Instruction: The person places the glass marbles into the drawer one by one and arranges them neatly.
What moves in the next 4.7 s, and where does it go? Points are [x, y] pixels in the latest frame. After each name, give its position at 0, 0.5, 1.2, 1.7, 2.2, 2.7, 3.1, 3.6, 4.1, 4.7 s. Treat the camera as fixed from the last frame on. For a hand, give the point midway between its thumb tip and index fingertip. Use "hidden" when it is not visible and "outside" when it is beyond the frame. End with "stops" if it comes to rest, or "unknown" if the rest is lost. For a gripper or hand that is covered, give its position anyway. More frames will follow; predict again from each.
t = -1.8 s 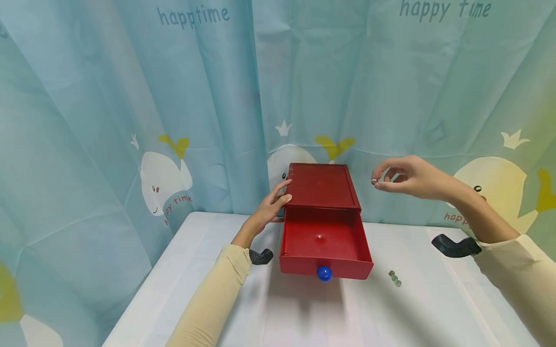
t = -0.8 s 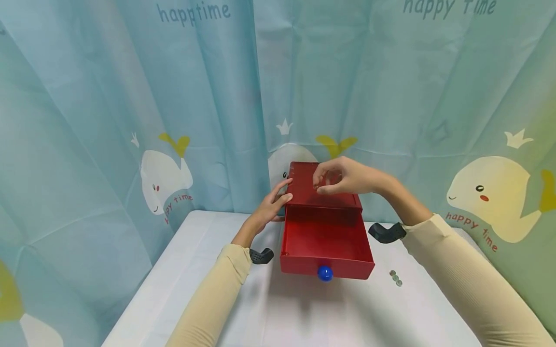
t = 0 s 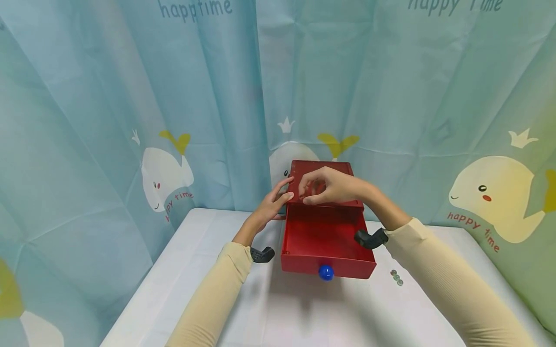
amber glass marble: [301, 198] [301, 199] [288, 248] stops
right hand: [303, 201] [303, 202] [302, 200] [312, 196] [336, 202] [363, 205] [386, 218] [404, 238] [405, 257] [404, 277]

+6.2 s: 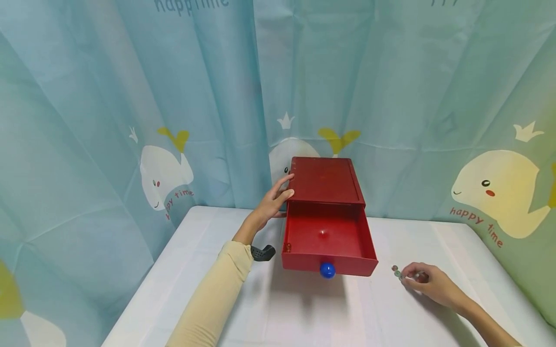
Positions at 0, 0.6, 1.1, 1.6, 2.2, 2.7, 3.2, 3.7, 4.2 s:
clear whitish glass marble: [401, 278] [401, 278] [403, 279] [407, 273] [411, 254] [412, 225] [410, 204] [405, 196] [381, 187]
right hand: [404, 281] [403, 281] [407, 283] [411, 276] [412, 257] [415, 230] [414, 209] [408, 202] [383, 193]

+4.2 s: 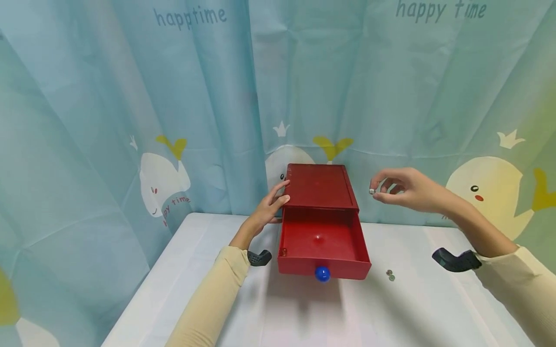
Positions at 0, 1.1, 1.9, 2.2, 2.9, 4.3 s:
clear whitish glass marble: [372, 191] [306, 200] [298, 205] [297, 205] [286, 254] [286, 254]
right hand: [375, 196] [308, 203] [300, 208] [300, 209] [299, 205] [344, 200]

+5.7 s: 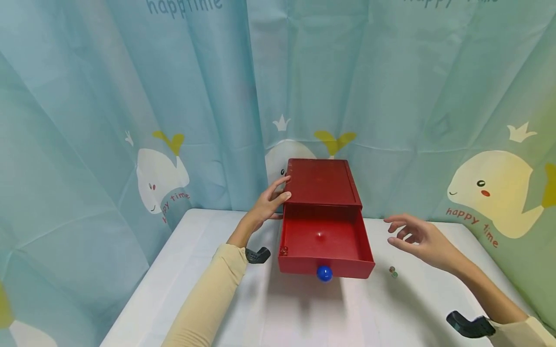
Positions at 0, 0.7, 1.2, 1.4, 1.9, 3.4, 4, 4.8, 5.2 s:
green glass marble: [394, 274] [394, 274] [394, 274] [394, 274] [394, 274] [394, 276] [394, 275] [396, 256] [398, 241]
right hand: [388, 233] [394, 259] [397, 270] [397, 272] [396, 276] [397, 279] [398, 279] [399, 260] [400, 246]

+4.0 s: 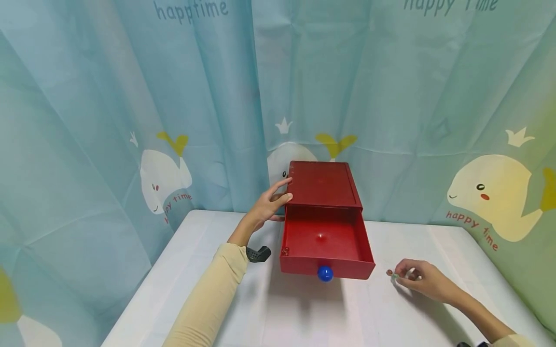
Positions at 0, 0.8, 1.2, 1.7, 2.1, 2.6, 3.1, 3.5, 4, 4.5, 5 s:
green glass marble: [394, 276] [396, 257] [398, 242] [401, 224] [399, 212] [389, 205] [367, 195] [343, 186] [315, 185] [302, 192] [300, 195]
right hand: [398, 280] [399, 261] [400, 247] [404, 231] [402, 219] [393, 211] [371, 200] [347, 191] [317, 189] [304, 196] [302, 199]

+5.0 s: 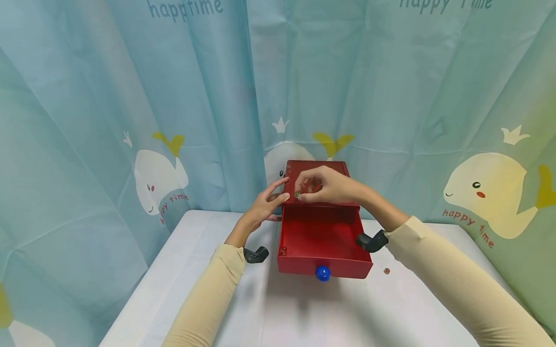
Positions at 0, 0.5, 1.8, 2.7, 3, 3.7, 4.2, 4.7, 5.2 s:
green glass marble: [297, 195] [294, 221] [284, 250] stops
right hand: [299, 199] [298, 199] [332, 196] [368, 211] [375, 217] [381, 244] [384, 259] [385, 271] [387, 273]

